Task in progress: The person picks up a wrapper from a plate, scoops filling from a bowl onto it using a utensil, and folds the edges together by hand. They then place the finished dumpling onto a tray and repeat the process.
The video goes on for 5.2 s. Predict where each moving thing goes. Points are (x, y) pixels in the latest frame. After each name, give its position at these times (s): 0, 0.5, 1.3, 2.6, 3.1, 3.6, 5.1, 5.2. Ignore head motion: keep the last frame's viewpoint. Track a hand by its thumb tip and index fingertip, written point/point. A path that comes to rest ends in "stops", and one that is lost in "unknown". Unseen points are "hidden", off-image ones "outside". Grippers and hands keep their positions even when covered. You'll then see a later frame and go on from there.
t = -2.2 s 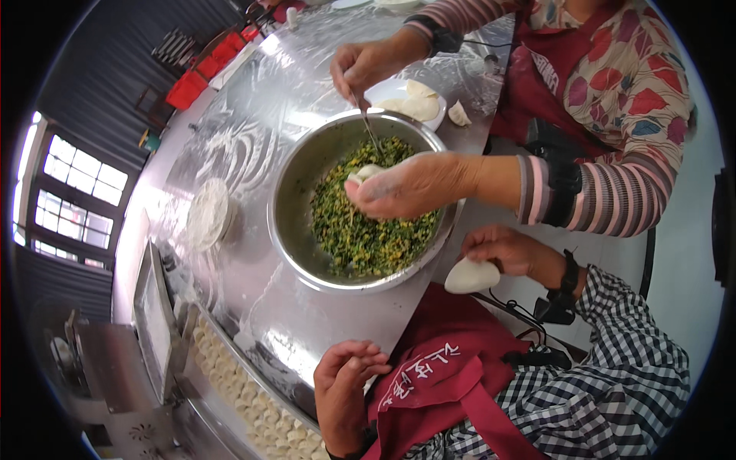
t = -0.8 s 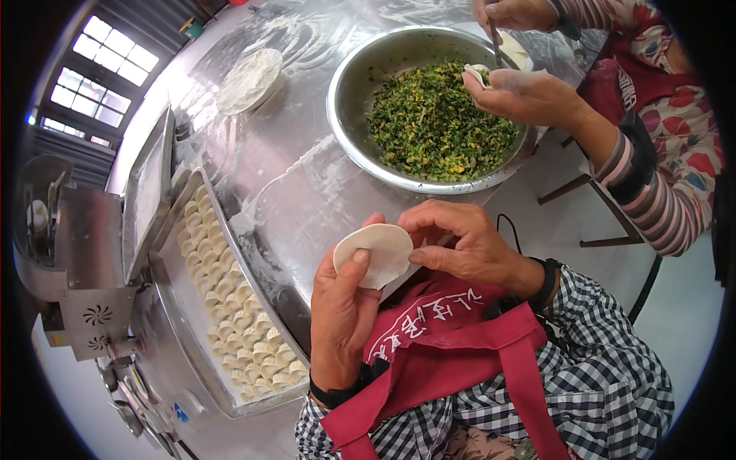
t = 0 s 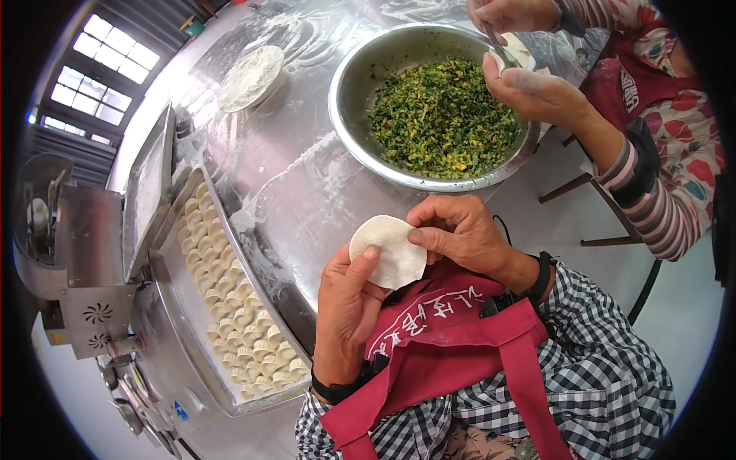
round white dumpling wrapper: (388, 251) (386, 252) (376, 258) (398, 241) (396, 238) (395, 230) (423, 178) (420, 179)
flat metal filling spatula: (495, 41) (495, 41) (495, 41) (495, 75) (501, 107) (497, 115) (490, 130) (484, 136)
left hand: (370, 249)/(378, 231) (381, 253)/(380, 231) (376, 259)/(369, 237) (392, 232)/(391, 212) (392, 225)/(391, 211) (386, 216)/(388, 199) (389, 162)/(416, 147) (386, 162)/(415, 148)
right hand: (412, 238)/(403, 230) (414, 235)/(404, 226) (424, 250)/(417, 243) (494, 66)/(491, 62) (494, 102)/(493, 99) (487, 108)/(485, 109) (492, 141)/(489, 131) (492, 163)/(490, 155)

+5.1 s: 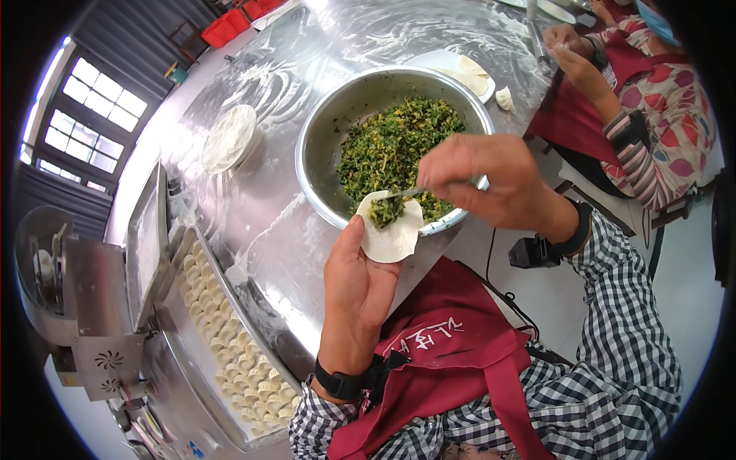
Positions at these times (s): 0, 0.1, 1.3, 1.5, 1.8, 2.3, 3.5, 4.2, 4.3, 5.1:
round white dumpling wrapper: (389, 227) (385, 228) (379, 231) (384, 235) (393, 236) (393, 237) hidden (354, 286) (350, 297) (338, 332)
flat metal filling spatula: (419, 191) (410, 201) (421, 214) (435, 197) (428, 205) (428, 192) (467, 127) (477, 143) stops
right hand: (438, 189)/(433, 180) (440, 210)/(435, 205) (464, 222)/(460, 212) (474, 166)/(463, 161) (452, 176)/(441, 175) (450, 162)/(442, 160) (469, 131)/(464, 127) (438, 256)/(422, 246) (410, 292)/(386, 289) (347, 328)/(341, 317)

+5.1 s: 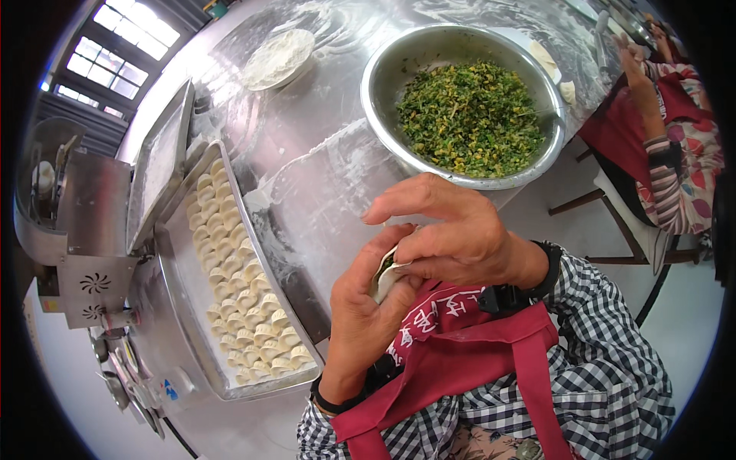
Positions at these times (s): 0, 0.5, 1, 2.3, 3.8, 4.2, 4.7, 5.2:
round white dumpling wrapper: (390, 273) (350, 276) (349, 278) (346, 277) (360, 278) (371, 276) (361, 265) (375, 262)
left hand: (416, 278)/(404, 230) (366, 287)/(345, 250) (369, 287)/(340, 249) (372, 278)/(334, 234) (380, 278)/(357, 239) (385, 279)/(360, 238) (377, 269)/(356, 233) (383, 272)/(361, 235)
right hand: (403, 268)/(405, 252) (390, 256)/(391, 241) (375, 284)/(374, 254) (363, 281)/(362, 262) (371, 281)/(373, 265) (374, 285)/(371, 261) (372, 260)/(376, 251) (375, 272)/(373, 250)

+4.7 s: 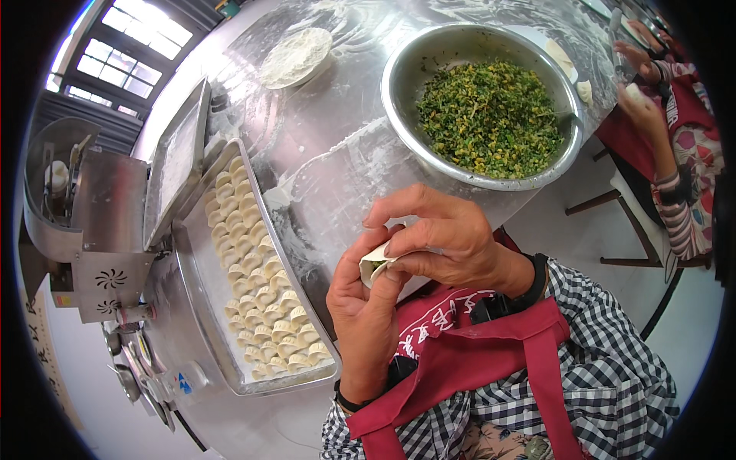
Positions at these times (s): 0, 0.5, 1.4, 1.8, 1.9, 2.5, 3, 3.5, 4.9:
left hand: (396, 268)/(376, 232) (401, 270)/(380, 234) (401, 269)/(377, 228) (396, 269)/(368, 225) (397, 265)/(371, 227) (396, 263)/(375, 226) (391, 263)/(366, 222) (388, 254)/(379, 223) (378, 260)/(388, 232)

